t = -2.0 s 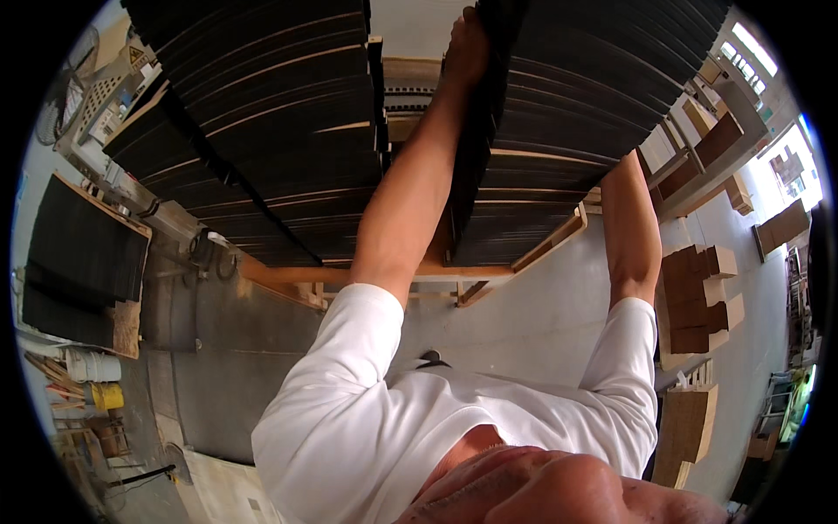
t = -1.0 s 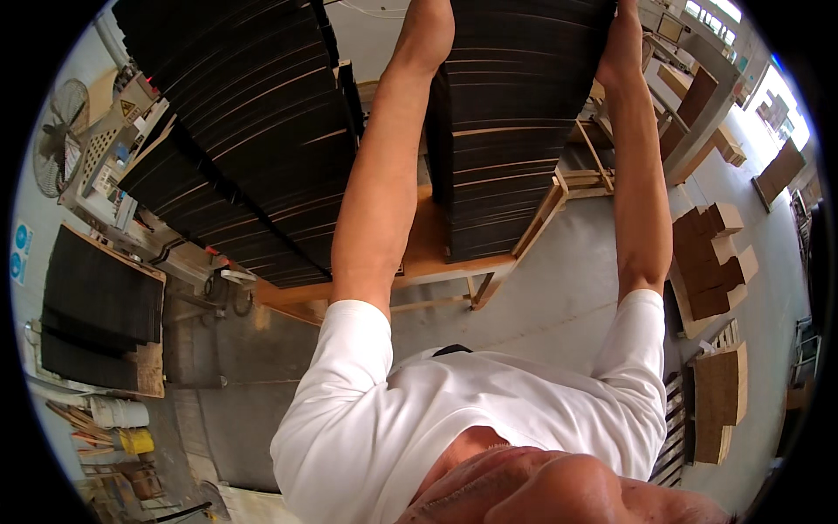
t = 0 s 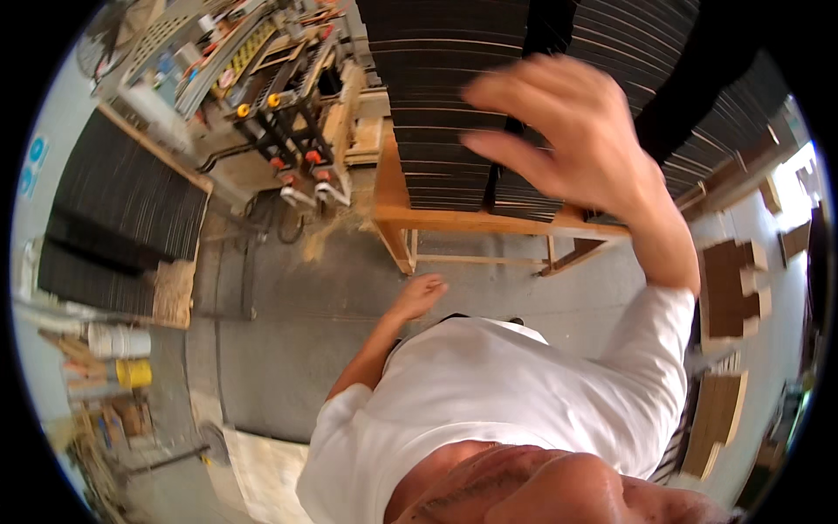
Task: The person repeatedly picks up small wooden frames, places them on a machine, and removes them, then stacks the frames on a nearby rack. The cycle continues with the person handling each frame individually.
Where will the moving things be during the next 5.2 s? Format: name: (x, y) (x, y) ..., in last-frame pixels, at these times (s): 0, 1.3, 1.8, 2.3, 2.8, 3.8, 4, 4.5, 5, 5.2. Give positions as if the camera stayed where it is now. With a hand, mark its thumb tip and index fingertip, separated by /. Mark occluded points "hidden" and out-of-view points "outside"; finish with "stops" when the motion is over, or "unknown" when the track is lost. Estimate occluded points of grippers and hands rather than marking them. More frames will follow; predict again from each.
small wooden frame: hidden (254, 61) (277, 60) (234, 114) (223, 177) (235, 189) (233, 183) (226, 194) (223, 189) (210, 203)
small wooden frame: hidden outside (306, 51) (279, 68) (279, 67) stops
left hand: (445, 287)/(441, 280) (262, 84)/(268, 86) (281, 68)/(285, 71) (240, 147)/(246, 148) (231, 212)/(236, 215) (250, 228)/(253, 231) (251, 224)/(253, 229) (246, 237)/(250, 241) (243, 236)/(246, 240) (240, 252)/(242, 255)
right hand: (489, 145)/(487, 101) (271, 7)/outside (288, 57)/(294, 50) (275, 74)/(271, 72) (276, 75)/(273, 72) (277, 72)/(273, 69) stops

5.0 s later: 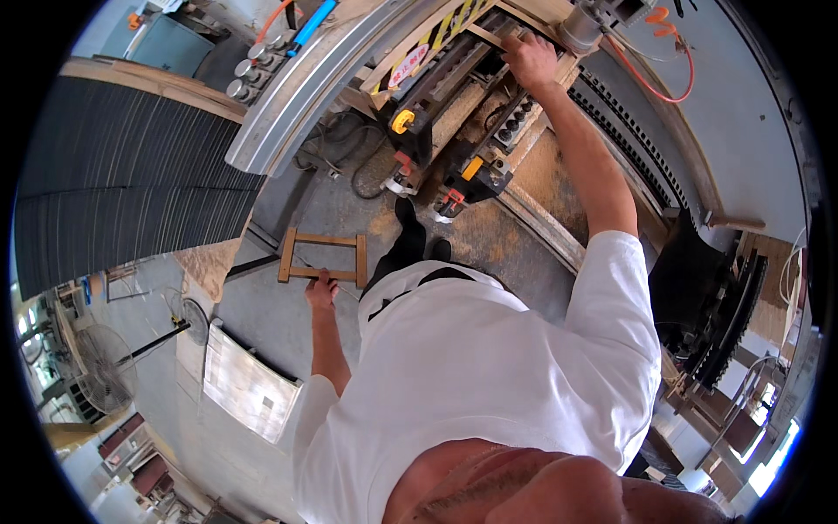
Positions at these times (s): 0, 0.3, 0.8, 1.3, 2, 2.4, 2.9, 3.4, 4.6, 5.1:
small wooden frame: (323, 258) (304, 279) (229, 302) (204, 252) (215, 250) (207, 256) stops
small wooden frame: (521, 35) (513, 25) (489, 35) (508, 46) (508, 46) (508, 46) (508, 46) (521, 42) (352, 214) (335, 229)
small wooden frame: hidden hidden hidden hidden hidden hidden (681, 518) (635, 372) (520, 36) (519, 33)
left hand: (325, 269)/(327, 273) (314, 290)/(316, 291) (238, 304)/(243, 303) (212, 251)/(216, 252) (222, 251)/(218, 254) (283, 270)/(282, 267) (401, 226)/(405, 225) (505, 45)/(506, 59) (334, 237)/(340, 239) (328, 246)/(332, 249)
right hand: (507, 54)/(505, 42) (509, 53)/(513, 43) (468, 48)/(480, 42) (388, 284)/(390, 281) (382, 285)/(388, 276) (522, 453)/(541, 462) outside (565, 443)/(576, 438) (512, 59)/(508, 46) (510, 58)/(508, 46)

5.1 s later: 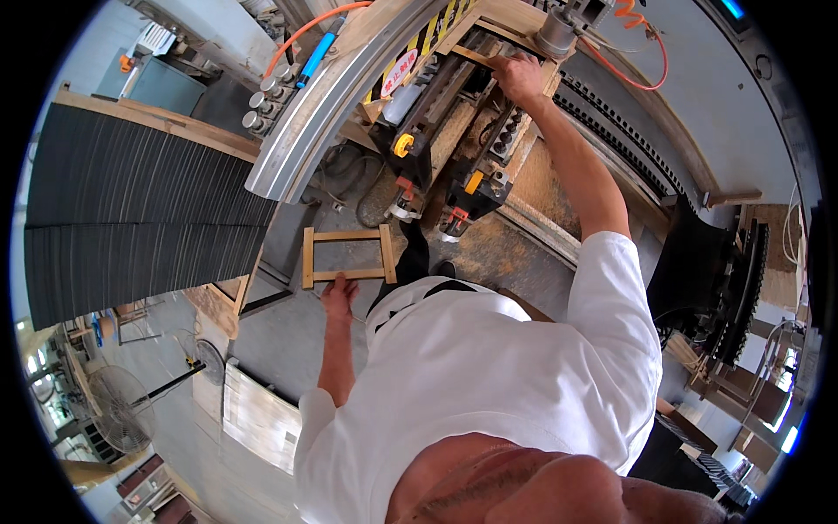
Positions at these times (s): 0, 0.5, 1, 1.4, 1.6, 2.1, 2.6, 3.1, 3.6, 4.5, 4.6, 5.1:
small wooden frame: (348, 255) (313, 289) (236, 336) (222, 287) (226, 283) (215, 287) (223, 288) stops
small wooden frame: (500, 48) (497, 43) (507, 51) (507, 51) (507, 51) (507, 51) (507, 51) (507, 51) (507, 51) (405, 196) (383, 208) (342, 242)
small wooden frame: hidden hidden hidden hidden hidden hidden hidden hidden (716, 506) (496, 84) (491, 75) (502, 50)
left hand: (341, 273)/(346, 276) (315, 308)/(318, 305) (240, 347)/(245, 342) (220, 291)/(226, 291) (228, 287)/(229, 289) (256, 291)/(249, 285) (252, 287)/(245, 282) (323, 287)/(322, 281) (472, 138)/(476, 135) (391, 219)/(397, 220) (370, 233)/(377, 234) (339, 266)/(343, 267)
right hand: (496, 74)/(492, 62) (498, 71)/(495, 59) (416, 110)/(422, 94) (383, 307)/(385, 298) (415, 320)/(417, 313) (400, 315)/(404, 310) (434, 351)/(440, 345) outside outside (487, 110)/(487, 98) (480, 101)/(480, 90) (493, 71)/(490, 63)

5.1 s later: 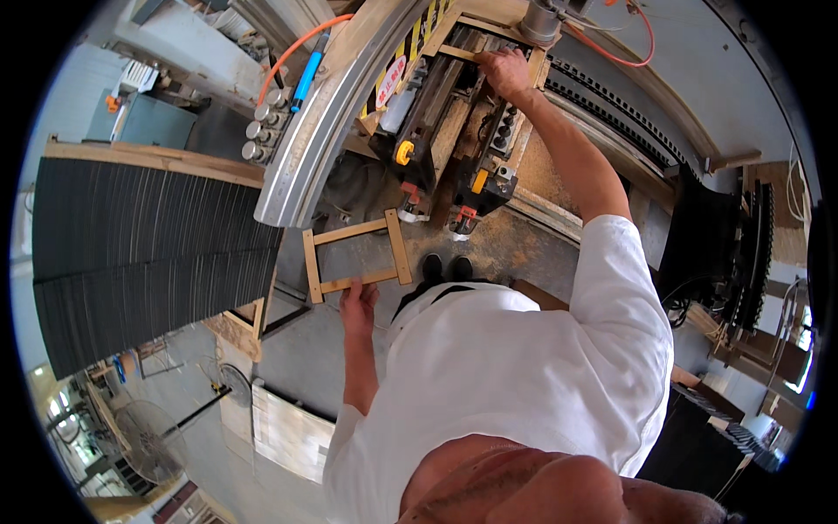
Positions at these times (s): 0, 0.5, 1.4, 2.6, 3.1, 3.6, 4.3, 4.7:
small wooden frame: (356, 255) (364, 270) (277, 354) (227, 316) (236, 317) stops
small wooden frame: (488, 43) (489, 39) (472, 39) (499, 64) (499, 64) (499, 64) (494, 49) (476, 107)
small wooden frame: hidden hidden hidden hidden hidden (728, 483) (677, 336) (567, 138)
left hand: (356, 279)/(359, 279) (366, 286)/(368, 286) (285, 362)/(287, 361) (274, 312)/(262, 305) (268, 308)/(255, 299) (361, 302)/(359, 297) (483, 53)/(482, 66) (465, 123)/(470, 128)
right hand: (483, 66)/(478, 58) (484, 64)/(478, 55) (470, 45)/(481, 29) (439, 317)/(441, 311) (484, 347)/(491, 332) (709, 498)/(720, 494) (629, 406)/(640, 396) (559, 180)/(560, 169)

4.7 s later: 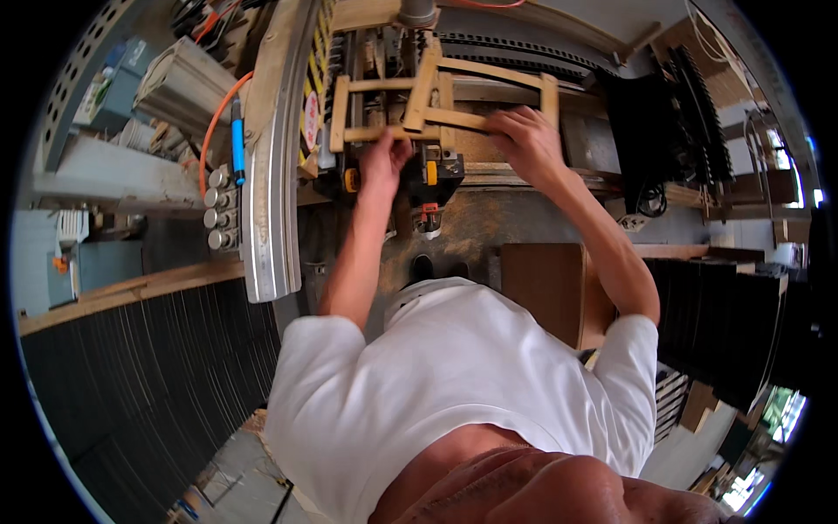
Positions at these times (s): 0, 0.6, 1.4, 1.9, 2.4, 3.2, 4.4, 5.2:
small wooden frame: (390, 110) (357, 287) (366, 325) (342, 389) (283, 430) (259, 413) (272, 409) (272, 409)
small wooden frame: (484, 96) (370, 59) (372, 44) (364, 34) (388, 47) (388, 47) (388, 47) (375, 69)
small wooden frame: hidden hidden hidden hidden hidden hidden (782, 283) (533, 127)
left hand: (386, 130)/(392, 132) (362, 316)/(366, 313) (368, 336)/(374, 337) (356, 397)/(356, 394) (290, 438)/(293, 433) (297, 391)/(287, 395) (374, 288)/(370, 281) (369, 84)/(376, 85)
right hand: (497, 136)/(493, 126) (382, 83)/(373, 77) (382, 70)/(371, 64) (390, 57)/(385, 47) (345, 283)/(335, 279) (436, 313)/(435, 307) (776, 329)/(782, 319) (547, 179)/(544, 167)

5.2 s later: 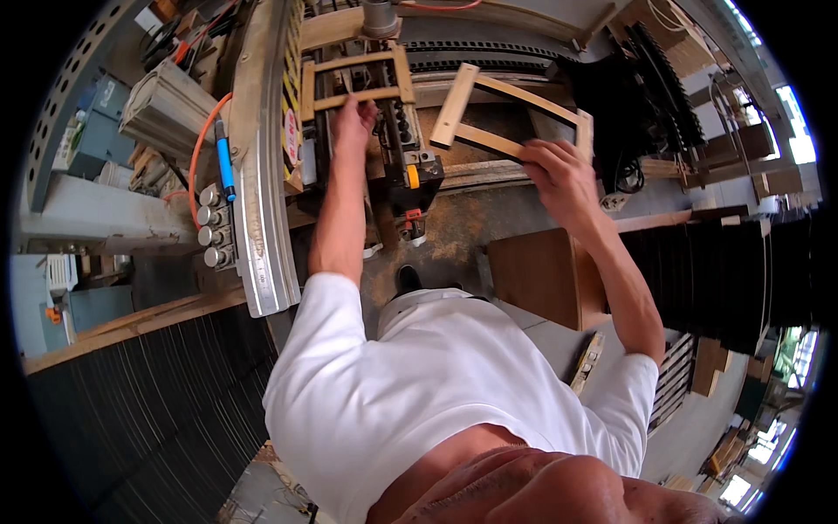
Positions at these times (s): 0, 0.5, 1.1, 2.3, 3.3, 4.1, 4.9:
small wooden frame: (356, 80) (369, 223) (351, 295) (325, 439) (268, 428) stops
small wooden frame: (513, 121) (354, 88) (343, 62) (354, 56) stops
left hand: (351, 95)/(357, 96) (366, 257)/(372, 255) (358, 319)/(361, 316) (334, 452)/(334, 447) (298, 409)/(288, 410) (326, 389)/(311, 389) (376, 168)/(373, 162)
right hand: (532, 167)/(528, 156) (369, 108)/(361, 101) (363, 80)/(352, 77) (334, 106)/(328, 92) (432, 312)/(431, 307) (631, 276)/(640, 256) (757, 307)/(766, 291)

